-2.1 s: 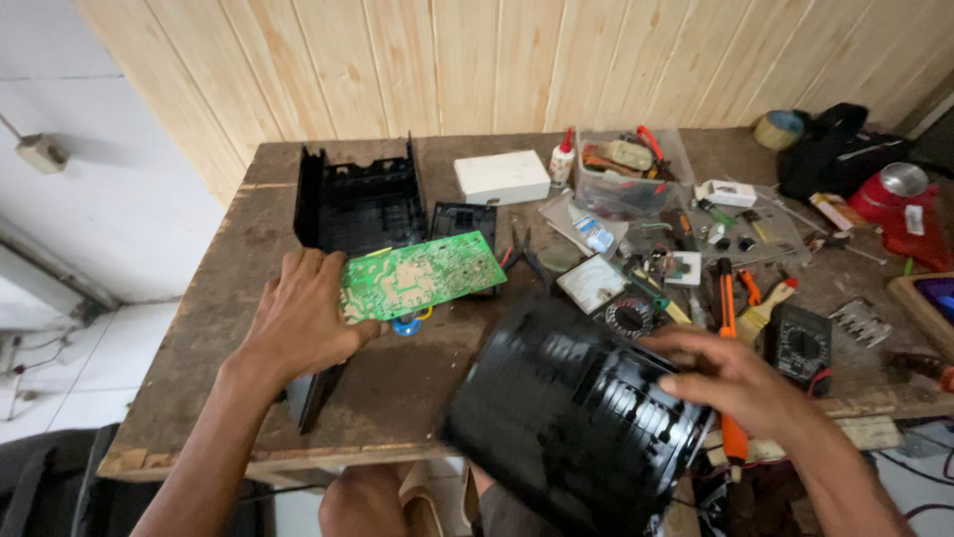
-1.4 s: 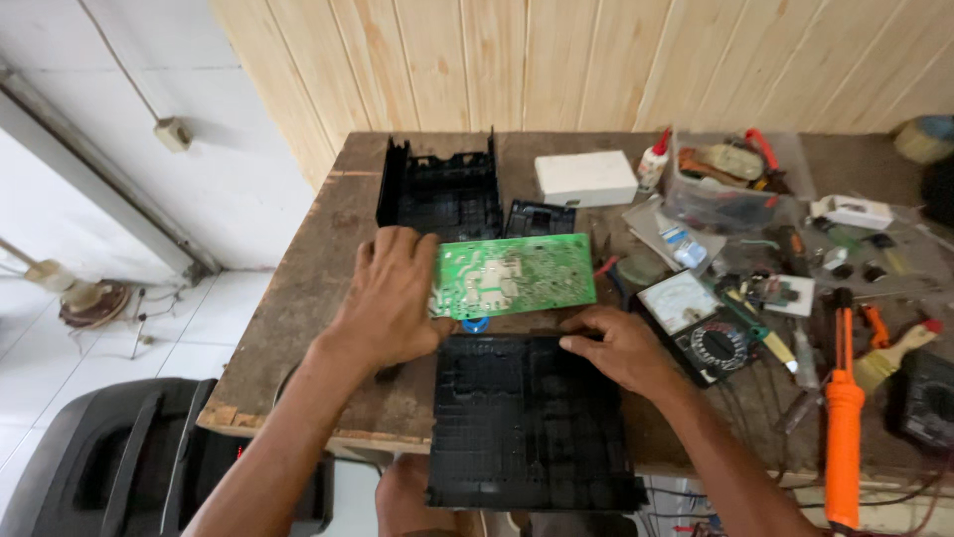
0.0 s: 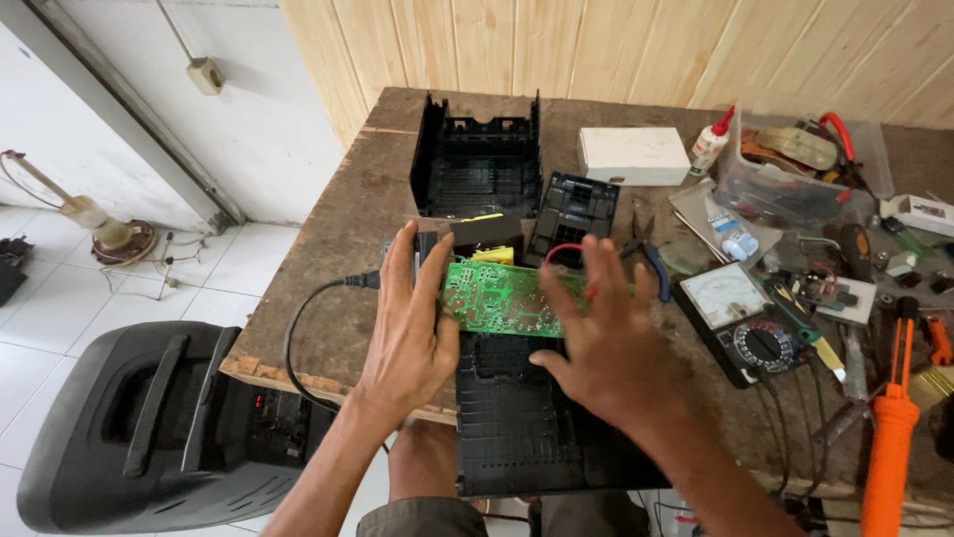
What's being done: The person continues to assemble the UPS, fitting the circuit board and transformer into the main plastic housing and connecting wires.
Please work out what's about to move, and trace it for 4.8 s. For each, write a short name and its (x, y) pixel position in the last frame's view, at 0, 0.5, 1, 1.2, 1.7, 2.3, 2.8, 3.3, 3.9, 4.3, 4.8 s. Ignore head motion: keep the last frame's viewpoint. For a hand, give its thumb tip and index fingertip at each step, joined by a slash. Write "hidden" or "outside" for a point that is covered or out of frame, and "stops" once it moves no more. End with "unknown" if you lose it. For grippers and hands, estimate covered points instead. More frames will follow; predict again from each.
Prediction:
green circuit board: (534, 300) (531, 263) (515, 237) (509, 239) (502, 255) (504, 259) (501, 265) (506, 266) stops
black socket panel with wires: (420, 265) (404, 266) (401, 292) (396, 305) (407, 346) (415, 335) (419, 346) stops
large flat black plastic cover: (555, 413) (555, 413) (555, 413) (555, 413) (555, 413) (555, 413) (555, 413) (570, 411) (566, 441) (612, 498) (596, 436)
left hand: (443, 325)/(454, 246) (428, 298)/(429, 221) (392, 253)/(417, 198) (388, 254)/(409, 236) (398, 246)/(408, 246) (416, 400)/(402, 384) outside/(470, 511) (483, 499)/(480, 490) (552, 536)/(508, 510) (525, 483)/(514, 445) (558, 361)/(552, 365)
right hand: (540, 361)/(543, 277) (555, 320)/(527, 242) (563, 272)/(522, 230) (557, 266)/(517, 230) (553, 266)/(513, 246) (559, 268)/(522, 259) (555, 272)/(520, 264) (560, 287)/(521, 269) (561, 287)/(523, 270) (559, 283)/(522, 266) (547, 281)/(517, 269)

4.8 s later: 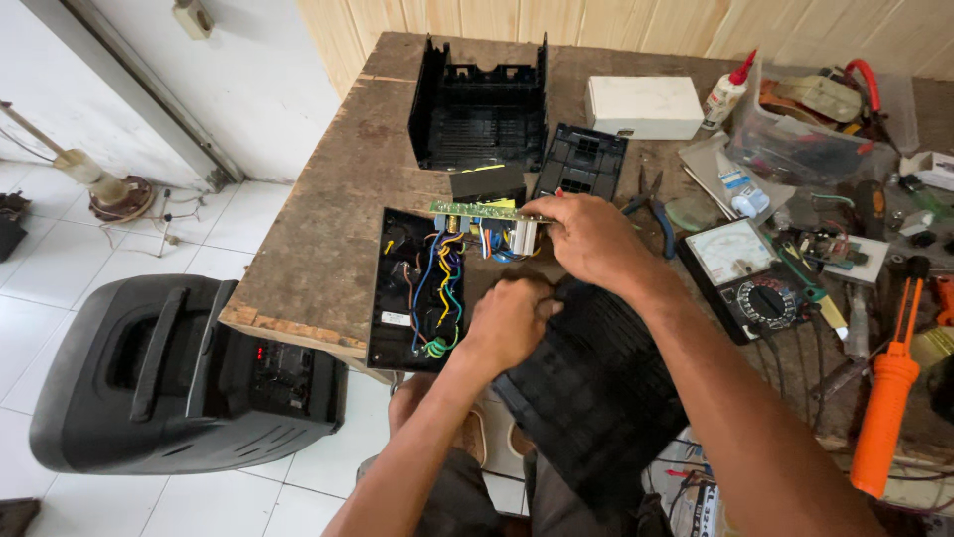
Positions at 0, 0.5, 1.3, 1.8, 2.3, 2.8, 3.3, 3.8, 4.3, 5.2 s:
green circuit board: (511, 219) (510, 210) (517, 225) (529, 251) (534, 257) (541, 269) (541, 268) (551, 275) (535, 267) (502, 225)
large flat black plastic cover: (593, 385) (593, 366) (573, 337) (578, 360) (587, 368) (589, 373) (582, 377) (579, 384) (572, 392) (568, 365)
left hand: (557, 314)/(551, 318) (528, 376)/(517, 343) (506, 326)/(506, 298) (505, 347)/(511, 311) (507, 358)/(511, 332) (508, 369)/(503, 334) (505, 370)/(502, 344) (506, 373)/(502, 346) (505, 373)/(507, 339) (529, 375)/(503, 315)
right hand: (549, 232)/(518, 220) (554, 221)/(526, 211) (544, 265)/(530, 230) (572, 284)/(550, 226) (568, 299)/(556, 223) (572, 286)/(569, 239) (584, 285)/(577, 242) (589, 289)/(583, 254) (546, 299)/(522, 262) (524, 258)/(495, 225)

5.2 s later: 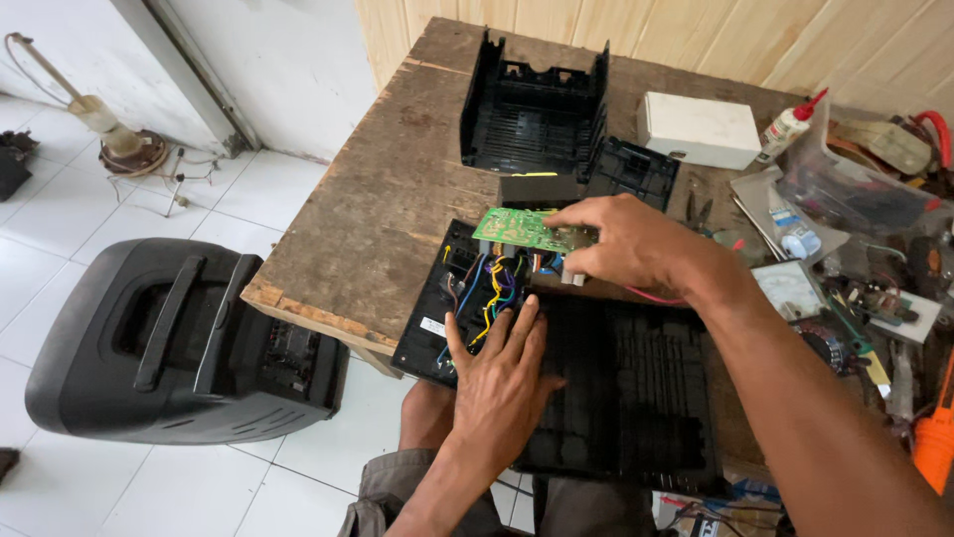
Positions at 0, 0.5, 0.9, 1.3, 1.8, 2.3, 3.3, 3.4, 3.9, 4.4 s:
green circuit board: (555, 234) (573, 261) (593, 295) (581, 284) (583, 289) (589, 293) (587, 292) (584, 289) (578, 252) (540, 182)
black socket panel with wires: (455, 303) (465, 308) (460, 319) (445, 288) (463, 273) (475, 287) (480, 310) stops
left hand: (561, 392)/(543, 328) (447, 344)/(409, 310) (432, 345)/(422, 330) (421, 333)/(408, 321) (438, 339)/(422, 309) (452, 351)/(435, 324) (517, 318)/(518, 312) (510, 310)/(512, 303) (555, 304)/(552, 206) (544, 257)/(541, 173)
right hand: (577, 272)/(544, 232) (588, 321)/(567, 222) (568, 322)/(549, 267) (577, 297)/(575, 274) (608, 292)/(595, 286) (616, 295)/(600, 286) (652, 302)/(662, 279) (649, 303)/(659, 268) (606, 231)/(602, 185) (573, 261)/(571, 233)

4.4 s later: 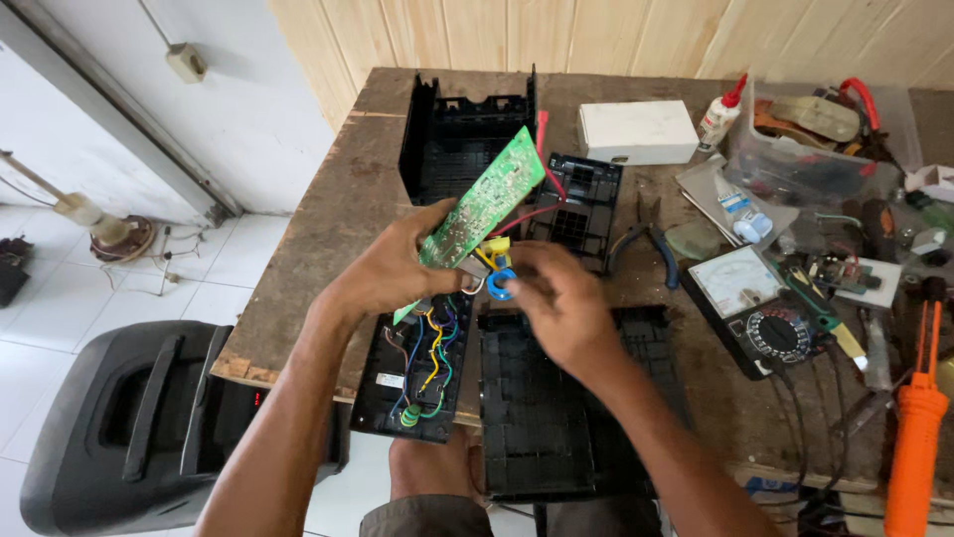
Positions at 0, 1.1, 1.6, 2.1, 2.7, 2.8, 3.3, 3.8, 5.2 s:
green circuit board: (477, 216) (483, 208) (530, 310) (508, 261) (519, 306) (521, 323) (526, 326) (522, 323) (512, 348)
black socket panel with wires: (416, 361) (416, 361) (416, 361) (416, 361) (416, 361) (416, 361) (407, 368) (362, 317) (386, 306)
large flat black plastic cover: (581, 404) (581, 404) (581, 404) (590, 401) (764, 318) (762, 248) (689, 252) (685, 239) (685, 239)
left hand: (482, 293)/(472, 209) (510, 247)/(472, 202) (500, 327)/(495, 301) (472, 286)/(457, 262) (477, 323)/(479, 296) (483, 340)/(498, 326) (386, 394)/(337, 358) (335, 369)/(326, 370) (480, 372)/(447, 348)
right hand: (512, 291)/(506, 265) (503, 259)/(496, 259) (587, 342)/(584, 331) (583, 452)/(593, 404) (739, 360)/(744, 319) (740, 296)/(738, 264) (703, 257)/(708, 222) (610, 327)/(605, 329) (494, 339)/(493, 333)

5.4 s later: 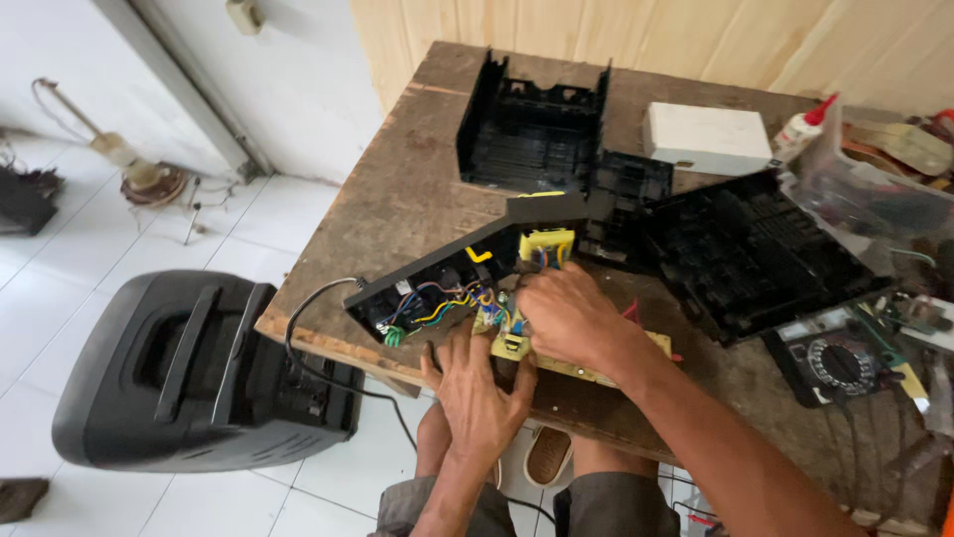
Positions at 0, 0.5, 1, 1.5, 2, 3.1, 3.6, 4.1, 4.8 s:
green circuit board: (563, 346) (573, 339) (581, 334) (585, 335) (564, 351) (574, 336) (570, 344) (573, 341) (580, 344)
left hand: (533, 368)/(502, 332) (530, 367)/(499, 340) (537, 365)/(500, 335) (529, 365)/(495, 332) (534, 352)/(489, 331) (542, 346)/(491, 332) (536, 351)/(492, 330) (534, 346)/(479, 316) (545, 345)/(492, 324)
right hand: (542, 333)/(540, 328) (538, 330)/(538, 328) (533, 330)/(535, 327) (526, 328)/(529, 334) (505, 287)/(505, 297) (547, 326)/(558, 318) (540, 319)/(555, 322) (593, 275)/(604, 269) (584, 325)/(585, 332)

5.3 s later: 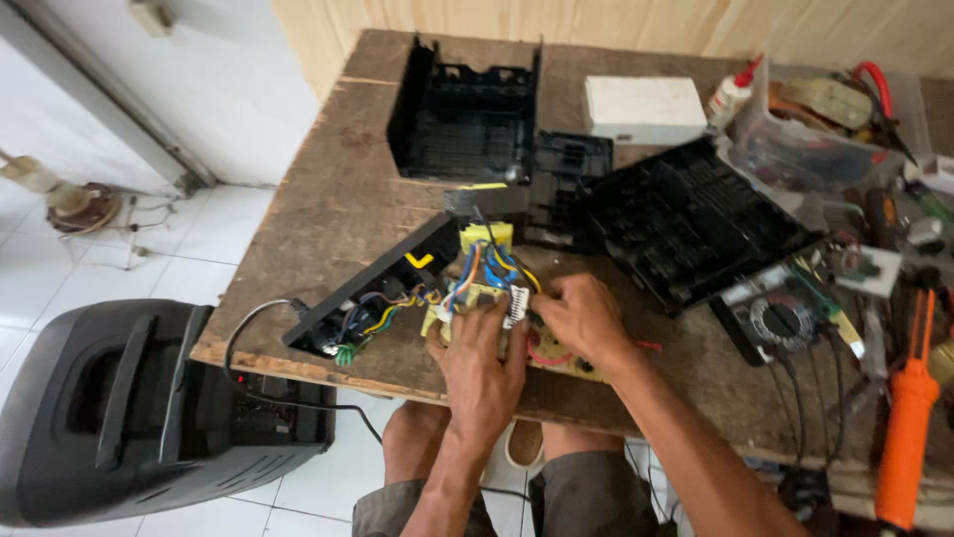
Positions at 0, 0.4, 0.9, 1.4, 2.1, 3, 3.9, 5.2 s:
green circuit board: (528, 334) (525, 335) (532, 339) (529, 321) (544, 370) (489, 362) (420, 451) (526, 370)
black socket panel with wires: (374, 289) (374, 289) (374, 289) (374, 289) (374, 289) (383, 311) (353, 379) (389, 364)
left hand: (525, 332)/(512, 306) (522, 330)/(511, 310) (525, 331)/(513, 310) (523, 322)/(512, 303) (531, 373)/(509, 365) (387, 374)/(335, 307) (401, 464)/(383, 432) (342, 425)/(338, 406)
right hand: (539, 305)/(545, 321) (542, 308)/(550, 322) (536, 313)/(536, 320) (559, 229)/(563, 240) (686, 272)/(698, 289) (529, 449)/(537, 381) (491, 524)/(463, 476) (581, 392)/(617, 341)

